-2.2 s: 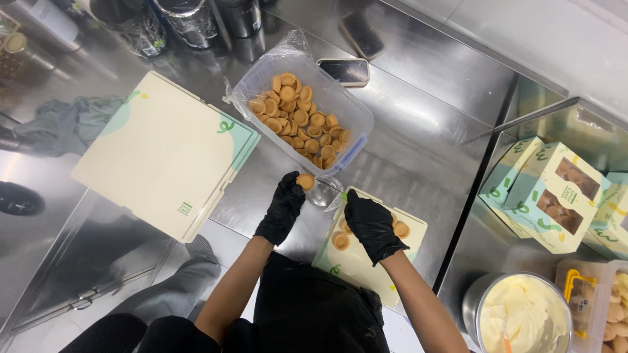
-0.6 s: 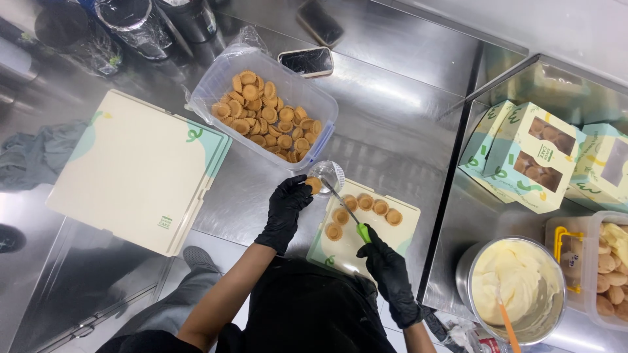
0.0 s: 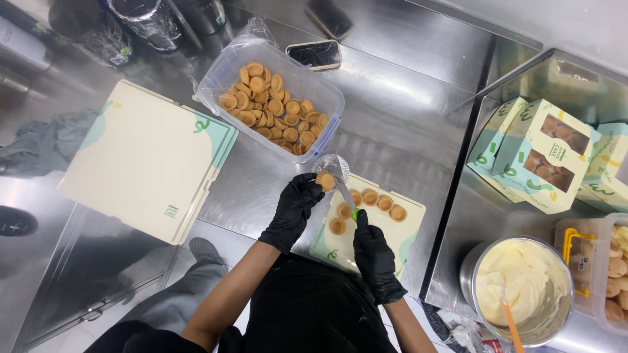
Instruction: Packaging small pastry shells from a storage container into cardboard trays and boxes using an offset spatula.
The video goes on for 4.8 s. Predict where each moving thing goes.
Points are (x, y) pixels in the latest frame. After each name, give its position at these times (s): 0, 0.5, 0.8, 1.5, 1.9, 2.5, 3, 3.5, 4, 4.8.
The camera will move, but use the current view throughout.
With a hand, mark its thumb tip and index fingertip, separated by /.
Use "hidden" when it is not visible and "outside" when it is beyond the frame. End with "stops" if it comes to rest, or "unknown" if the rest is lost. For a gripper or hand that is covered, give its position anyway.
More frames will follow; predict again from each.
offset spatula with green handle: (351, 206) (358, 197) (356, 201) (355, 206) (361, 216) (362, 207) (364, 205) (377, 210) (379, 216) (386, 219)
small round pastry shell: (325, 181) (341, 252) (333, 237) (339, 240) stops
small round pastry shell: hidden hidden hidden hidden hidden (325, 160) (329, 174) (362, 253) (355, 252) (352, 252)
left hand: (314, 189)/(312, 178) (332, 269)/(337, 267) (332, 254)/(334, 250) (307, 121)/(306, 115) (308, 122)/(302, 117) (315, 158)/(319, 167) (320, 181)/(328, 180) (355, 254)/(351, 251) (344, 257)/(350, 248) (308, 149)/(308, 150)
right hand: (357, 236)/(362, 212) (374, 221)/(369, 203) (372, 221)/(366, 207) (374, 223)/(359, 221) (381, 237)/(368, 229) (368, 244)/(375, 215) (371, 236)/(375, 212) (396, 235)/(389, 217) (399, 240)/(390, 225) (410, 241)/(392, 230)

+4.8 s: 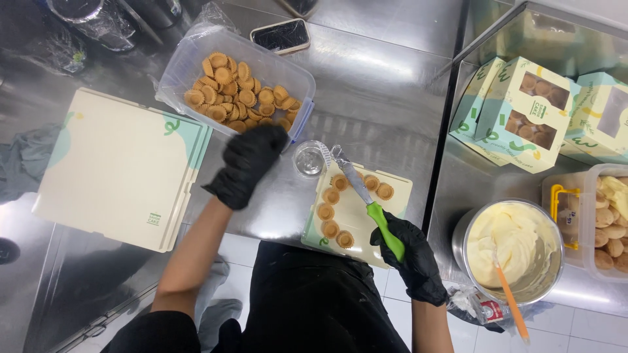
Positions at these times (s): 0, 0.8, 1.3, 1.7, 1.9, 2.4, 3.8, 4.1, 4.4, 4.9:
offset spatula with green handle: (370, 203) (349, 215) (365, 207) (354, 204) (348, 207) (339, 227) (401, 237) (394, 239) (375, 235) (366, 205)
small round pastry shell: hidden hidden hidden (261, 139) (268, 174) (291, 181) (363, 241) (359, 250) stops
left hand: (282, 140)/(282, 141) (289, 113)/(287, 99) (285, 114)/(283, 101) (259, 149)/(262, 124) (262, 185)/(262, 165) (285, 194)/(289, 176) (357, 254)/(357, 248) (328, 171)/(330, 155) (268, 109)/(264, 102) (290, 117)/(294, 123)
right hand: (395, 224)/(377, 214) (368, 240)/(355, 229) (387, 231)/(371, 218) (377, 228)/(361, 215) (370, 230)/(357, 217) (355, 260)/(351, 229) (418, 266)/(407, 249) (410, 266)/(398, 252) (394, 259)/(382, 243) (372, 240)/(378, 213)

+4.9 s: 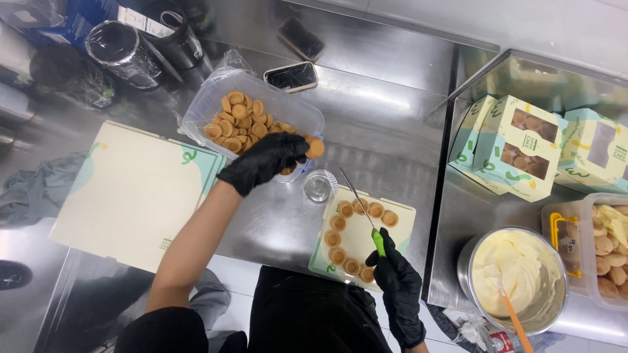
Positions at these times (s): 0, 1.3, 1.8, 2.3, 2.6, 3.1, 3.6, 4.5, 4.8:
offset spatula with green handle: (374, 228) (387, 263) (444, 286) (436, 287) (430, 279) (412, 266) (351, 224) (336, 201) (352, 214)
small round pastry shell: (314, 147) (369, 198) (405, 241) (396, 233) stops
left hand: (304, 146)/(307, 151) (357, 212)/(361, 204) (392, 247)/(393, 245) (383, 247)/(391, 232) (377, 245)/(390, 230) (307, 134)/(304, 122) (289, 128)/(288, 124) (297, 198)/(297, 190) (297, 198)/(298, 193)
right hand: (380, 263)/(385, 236) (409, 284)/(392, 281) (464, 312)/(448, 302) (454, 314)/(443, 306) (447, 302)/(428, 290) (432, 287)/(409, 277) (360, 248)/(363, 225) (353, 205)/(350, 218) (371, 233)/(363, 223)

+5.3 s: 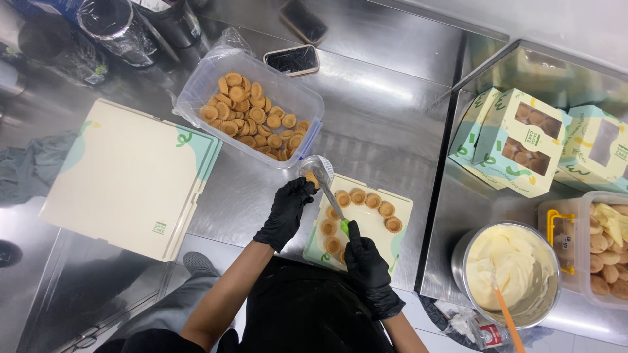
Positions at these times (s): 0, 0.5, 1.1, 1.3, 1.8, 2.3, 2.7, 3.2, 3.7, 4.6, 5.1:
offset spatula with green handle: (342, 219) (346, 201) (328, 211) (330, 213) (347, 214) (362, 228) (362, 217) (346, 216) (351, 215) (321, 229) (322, 227)
small round pastry shell: (312, 179) (308, 185) (394, 242) stops
small round pastry shell: hidden hidden hidden hidden hidden hidden (307, 134) (311, 168) (344, 222) (390, 259) (393, 258)
left hand: (308, 187)/(310, 182) (303, 196)/(305, 192) (379, 244)/(377, 245) (378, 239)/(377, 237) (336, 279)/(331, 268) (274, 125)/(272, 121) (298, 130)/(300, 136) (305, 168)/(309, 169) (335, 225)/(336, 221) (375, 276)/(388, 258) (371, 266)/(392, 255)
right hand: (349, 250)/(353, 222) (350, 230)/(357, 209) (336, 251)/(331, 233) (341, 256)/(335, 237) (366, 246)/(354, 228) (387, 258)/(370, 244) (379, 252)/(372, 231) (353, 255)/(357, 225) (355, 256)/(360, 228) (334, 266)/(330, 245) (337, 266)/(334, 245)

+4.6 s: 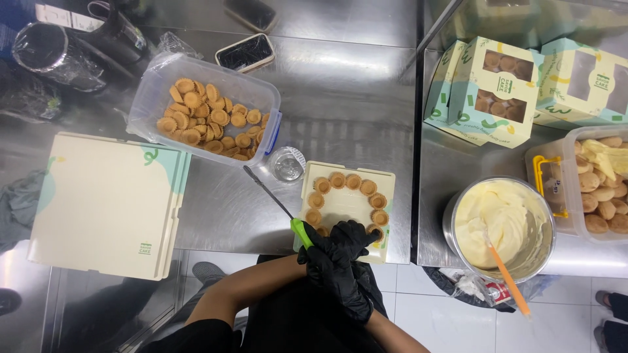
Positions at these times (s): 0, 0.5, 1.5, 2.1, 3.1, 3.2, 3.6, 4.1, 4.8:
offset spatula with green handle: (292, 219) (294, 217) (292, 217) (293, 213) (330, 218) (329, 215) (359, 205) (421, 236) (455, 242)
small round pastry shell: hidden hidden hidden hidden hidden hidden (292, 115) (433, 164) (430, 210)
left hand: (365, 253)/(375, 233) (359, 243)/(377, 229) (354, 255)/(371, 232) (356, 255)/(373, 237) (249, 118)/(251, 117) (247, 119)/(249, 117) (282, 118)/(289, 102) (417, 170)/(425, 156) (416, 207)/(426, 199)
right hand: (312, 253)/(304, 233) (315, 252)/(309, 232) (314, 253)/(311, 235) (317, 253)/(311, 231) (345, 249)/(337, 232) (343, 247)/(338, 231) (373, 244)/(364, 219) (416, 270)/(428, 250) (444, 278)/(466, 258)

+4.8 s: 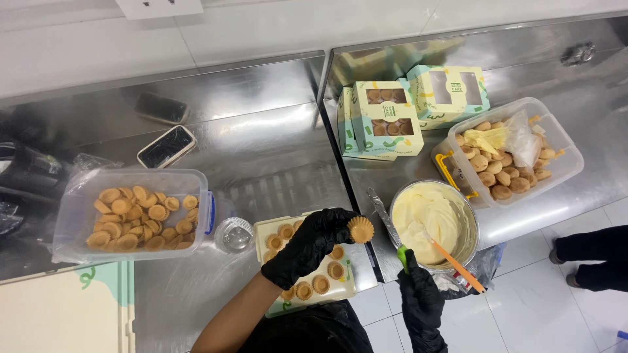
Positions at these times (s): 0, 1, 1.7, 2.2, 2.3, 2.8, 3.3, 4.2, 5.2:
offset spatula with green handle: (399, 246) (362, 249) (289, 259) (257, 239) (256, 242) (281, 248) (281, 267) (252, 275) (294, 263)
small round pastry shell: (360, 229) (311, 236) stops
small round pastry shell: hidden hidden hidden (192, 231) (208, 248) (222, 251) (232, 242) (298, 246) (292, 248)
left hand: (349, 230)/(356, 220) (306, 253)/(311, 243) (170, 203)/(166, 199) (192, 241)/(195, 238) (205, 259)/(210, 253) (220, 257)/(225, 254) (229, 253)/(231, 246) (298, 268)/(298, 251) (253, 293)/(244, 290)
right hand: (403, 282)/(413, 257) (381, 274)/(364, 262) (302, 282)/(301, 262) (268, 249)/(263, 234) (270, 247)/(265, 239) (305, 263)/(296, 246) (306, 275)/(298, 268) (273, 300)/(267, 277) (317, 282)/(308, 272)

